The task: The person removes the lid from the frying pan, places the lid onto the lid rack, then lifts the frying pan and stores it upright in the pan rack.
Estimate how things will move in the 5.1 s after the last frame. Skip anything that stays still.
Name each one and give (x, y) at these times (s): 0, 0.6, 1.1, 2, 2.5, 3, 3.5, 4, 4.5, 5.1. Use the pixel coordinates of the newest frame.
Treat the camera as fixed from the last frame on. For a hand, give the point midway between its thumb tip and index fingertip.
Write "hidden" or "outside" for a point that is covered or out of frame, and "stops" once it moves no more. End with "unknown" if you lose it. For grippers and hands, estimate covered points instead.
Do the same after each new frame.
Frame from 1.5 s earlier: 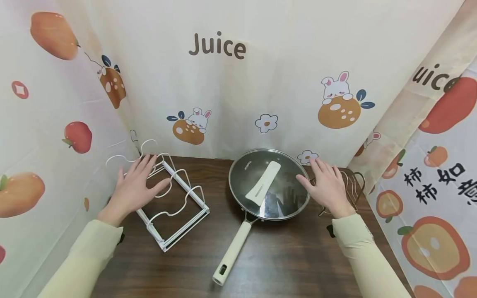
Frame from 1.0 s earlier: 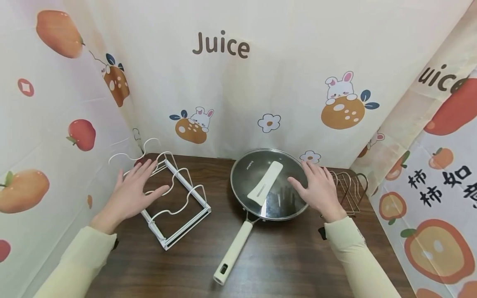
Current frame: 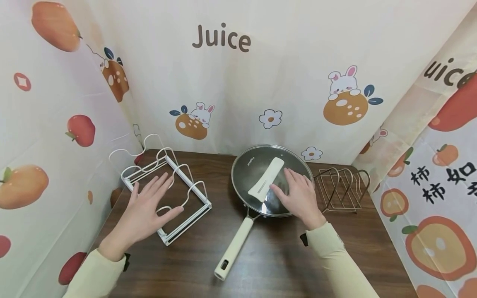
left hand: (176, 194) (195, 200) (210, 210) (226, 225) (234, 238) (239, 238) (244, 231) (254, 229) (262, 233) (265, 235)
right hand: (279, 178) (273, 177) (271, 175) (270, 175) (266, 175) stops

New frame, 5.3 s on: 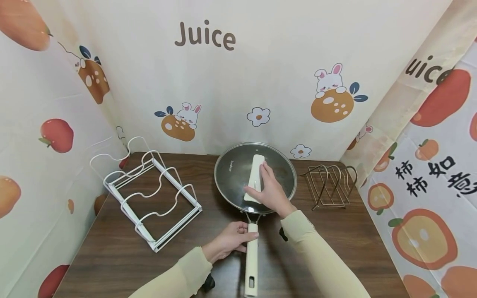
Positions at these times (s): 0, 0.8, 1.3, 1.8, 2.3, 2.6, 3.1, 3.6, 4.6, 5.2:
glass lid with cream handle: (255, 176) (249, 175) (249, 175) (249, 175) (249, 175) (249, 175) (249, 175) (250, 176) (263, 165) (279, 161)
left hand: (257, 236) (257, 235) (256, 233) (256, 234) (257, 234) (256, 234) (257, 235) (257, 235) (246, 230) (251, 217)
right hand: (253, 176) (248, 176) (250, 165) (246, 171) (248, 171) (248, 170) (249, 170) (251, 169) (266, 158) (287, 153)

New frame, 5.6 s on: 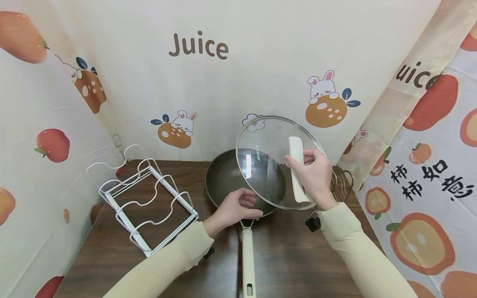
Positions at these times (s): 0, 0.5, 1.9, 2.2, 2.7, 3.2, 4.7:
glass lid with cream handle: (285, 163) (299, 159) (346, 163) (344, 161) (337, 159) (334, 159) (329, 165)
left hand: (259, 206) (273, 193) (313, 180) (317, 178) (326, 177) (324, 177) (318, 178)
right hand: (296, 157) (315, 155) (366, 160) (366, 159) (361, 158) (358, 159) (349, 164)

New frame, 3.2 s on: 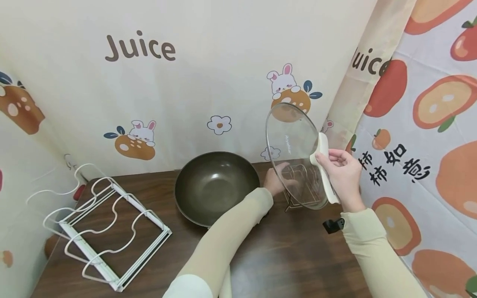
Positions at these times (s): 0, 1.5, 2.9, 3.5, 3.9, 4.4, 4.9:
glass lid with cream handle: (300, 156) (297, 161) (300, 166) (306, 167) (311, 166) (318, 164) (322, 164)
right hand: (323, 153) (316, 159) (317, 165) (323, 164) (328, 161) (334, 161) (335, 163)

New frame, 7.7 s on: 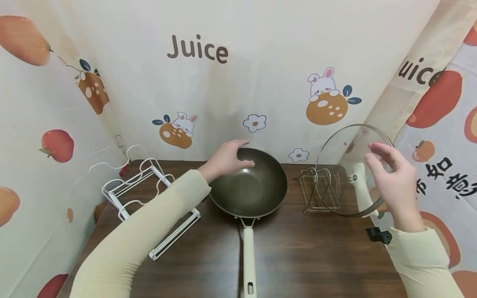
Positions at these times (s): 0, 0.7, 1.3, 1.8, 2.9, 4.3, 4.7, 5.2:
white wire pan rack: (150, 204) (150, 204) (150, 204) (150, 204) (150, 204) (153, 203) (155, 199) (159, 194)
left hand: (253, 152) (218, 154) (167, 158) (141, 171) (134, 205) (144, 213) (152, 209) (161, 201)
right hand: (372, 148) (318, 159) (282, 171) (267, 177) (261, 206) (245, 243) stops

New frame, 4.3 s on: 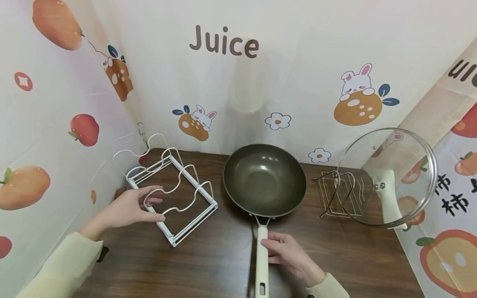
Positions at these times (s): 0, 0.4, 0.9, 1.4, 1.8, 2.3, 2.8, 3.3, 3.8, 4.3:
white wire pan rack: (171, 195) (174, 191) (177, 186) (176, 181) (178, 177) (178, 173) stops
left hand: (162, 204) (170, 201) (179, 193) (188, 183) (194, 175) (198, 168) (199, 166) (200, 164) (197, 164) (192, 171)

